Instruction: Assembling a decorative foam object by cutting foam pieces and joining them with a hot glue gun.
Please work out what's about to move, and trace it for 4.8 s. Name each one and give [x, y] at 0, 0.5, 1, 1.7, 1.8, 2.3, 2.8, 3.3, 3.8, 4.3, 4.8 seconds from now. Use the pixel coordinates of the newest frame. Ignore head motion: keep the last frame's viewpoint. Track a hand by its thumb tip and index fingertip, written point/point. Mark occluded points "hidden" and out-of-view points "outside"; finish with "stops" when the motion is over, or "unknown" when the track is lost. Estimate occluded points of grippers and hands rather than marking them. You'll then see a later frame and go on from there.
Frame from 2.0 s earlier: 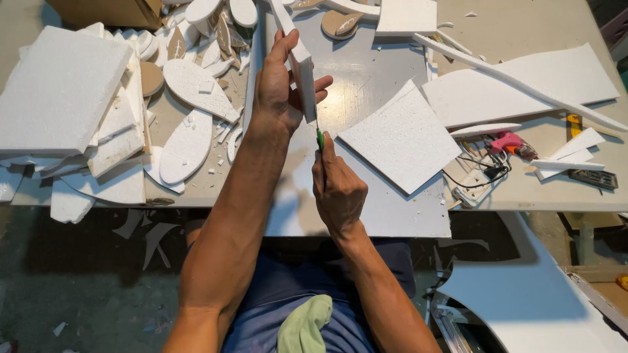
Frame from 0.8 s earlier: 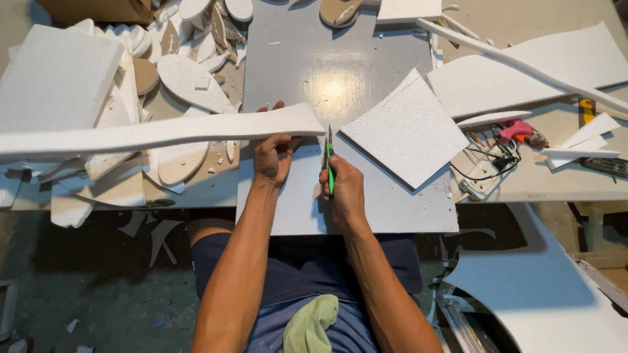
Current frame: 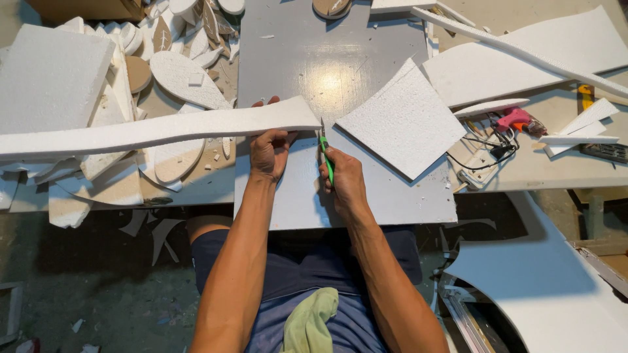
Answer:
green utility knife: [324, 148] [324, 145] [320, 150] [319, 147] [319, 147] [316, 145] [316, 146] [315, 147] [313, 145] stops

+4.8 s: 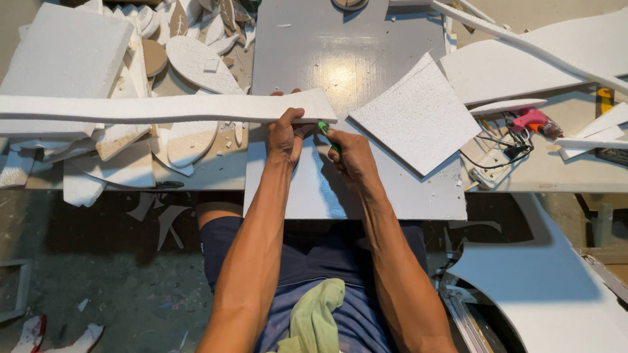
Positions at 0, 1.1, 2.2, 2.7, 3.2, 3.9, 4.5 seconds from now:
long curved white foam strip: [182, 108] [273, 38] [269, 42] [271, 47] [271, 43] [278, 41] [285, 43]
green utility knife: [325, 130] [365, 131] [361, 122] [359, 125] [357, 128] [354, 133] [351, 133]
left hand: [301, 110]/[282, 94] [317, 91]/[306, 91] [311, 95]/[302, 94] [310, 99]/[299, 95] [313, 96]/[301, 91] [312, 96]/[301, 90] [320, 90]/[307, 84]
right hand: [330, 135]/[324, 134] [365, 140]/[361, 135] [361, 129]/[357, 124] [360, 135]/[355, 128] [358, 136]/[352, 132] [355, 144]/[352, 139] [351, 145]/[348, 138]

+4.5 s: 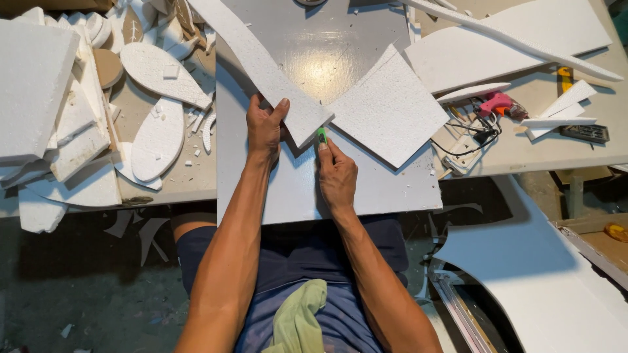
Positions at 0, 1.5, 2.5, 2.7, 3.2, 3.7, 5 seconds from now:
long curved white foam strip: [245, 47] [244, 45] [159, 79] [160, 80] [160, 76] [152, 77] [152, 77]
green utility knife: [322, 135] [322, 139] [326, 97] [330, 98] [330, 89] [352, 100] [303, 113]
small white foam wedge: hidden hidden hidden hidden [310, 108] [327, 121] [325, 122]
left hand: [287, 94]/[273, 88] [294, 86]/[274, 84] [287, 104]/[268, 96] [287, 112]/[271, 105] [280, 106]/[266, 100] [264, 105]/[250, 103] [267, 103]/[245, 102]
right hand: [322, 148]/[320, 141] [322, 150]/[318, 141] [306, 109]/[320, 102] [310, 103]/[316, 108] [312, 97]/[316, 103] [339, 101]/[349, 94] [307, 120]/[305, 114]

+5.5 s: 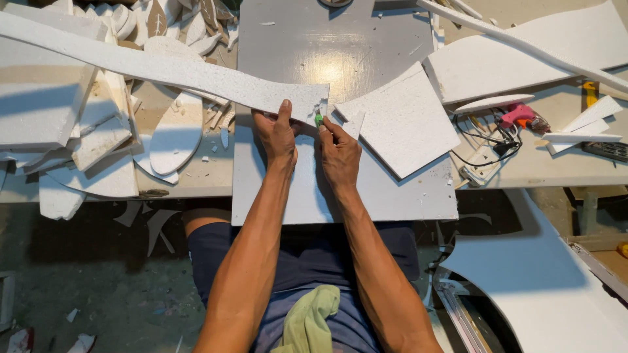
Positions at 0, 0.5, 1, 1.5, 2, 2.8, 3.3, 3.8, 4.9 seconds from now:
long curved white foam strip: [175, 72] [172, 83] [168, 84] [168, 90] [168, 76] [181, 68] [181, 72] stops
green utility knife: [319, 121] [316, 128] [311, 121] [321, 122] [352, 110] [354, 108] [327, 116] [319, 123] [323, 126]
left hand: [286, 101]/[258, 100] [286, 109]/[261, 109] [285, 112]/[258, 111] [287, 111]/[262, 110] [285, 111]/[264, 105] [290, 121]/[265, 109] [289, 120]/[265, 111] [285, 116]/[263, 110] [286, 111]/[260, 104]
right hand: [322, 129]/[321, 120] [317, 138]/[314, 130] [314, 130]/[312, 131] [323, 130]/[322, 130] [354, 117]/[353, 117] [350, 118]/[352, 110] [329, 127]/[329, 115] [325, 135]/[323, 121] [329, 138]/[322, 131]

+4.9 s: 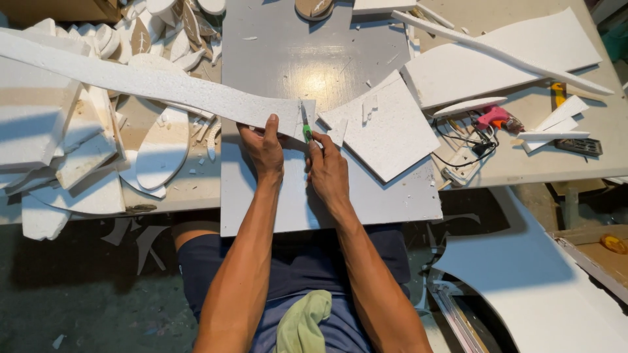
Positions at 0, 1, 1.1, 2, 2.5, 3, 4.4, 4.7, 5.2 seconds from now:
long curved white foam strip: [164, 85] [246, 75] [251, 71] [245, 70] [159, 83] [166, 86] stops
green utility knife: [307, 131] [331, 131] [314, 131] [333, 124] [312, 118] [302, 113] [298, 123] [296, 129] [294, 137]
left hand: [272, 119]/[246, 113] [277, 125]/[263, 101] [274, 126]/[265, 99] [272, 123]/[270, 106] [274, 114]/[256, 105] [271, 119]/[254, 111] stops
right hand: [313, 143]/[307, 137] [304, 147]/[319, 126] [291, 149]/[302, 132] [318, 132]/[316, 137] [311, 127]/[310, 123] [302, 122]/[302, 112] [298, 136]/[298, 128] [297, 140]/[296, 132] [293, 149]/[294, 143]

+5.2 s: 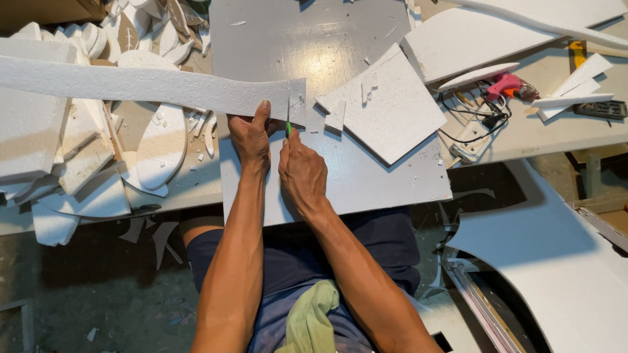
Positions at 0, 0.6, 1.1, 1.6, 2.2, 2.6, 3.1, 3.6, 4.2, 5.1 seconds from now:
long curved white foam strip: [154, 85] [153, 86] [141, 93] [145, 92] [146, 97] [147, 98] [140, 108] [139, 106] [137, 87] [141, 99]
green utility knife: [289, 128] [287, 142] [306, 106] [295, 106] [291, 114] [288, 120] [309, 120] [303, 95] [305, 105] [284, 111]
left hand: [265, 112]/[250, 107] [265, 112]/[248, 108] [261, 107]/[249, 105] [261, 107]/[247, 106] [259, 107]/[244, 106] [259, 106]/[240, 105] [256, 95]/[231, 95] [259, 105]/[241, 100] [248, 91]/[220, 85] [253, 107]/[229, 105]
right hand: [289, 141]/[289, 135] [285, 153]/[286, 145] [308, 119]/[308, 107] [303, 114]/[300, 107] [300, 124]/[295, 116] [298, 131]/[293, 121] [317, 130]/[313, 123] [279, 107]/[297, 99] [305, 114]/[305, 110] [286, 122]/[285, 110]

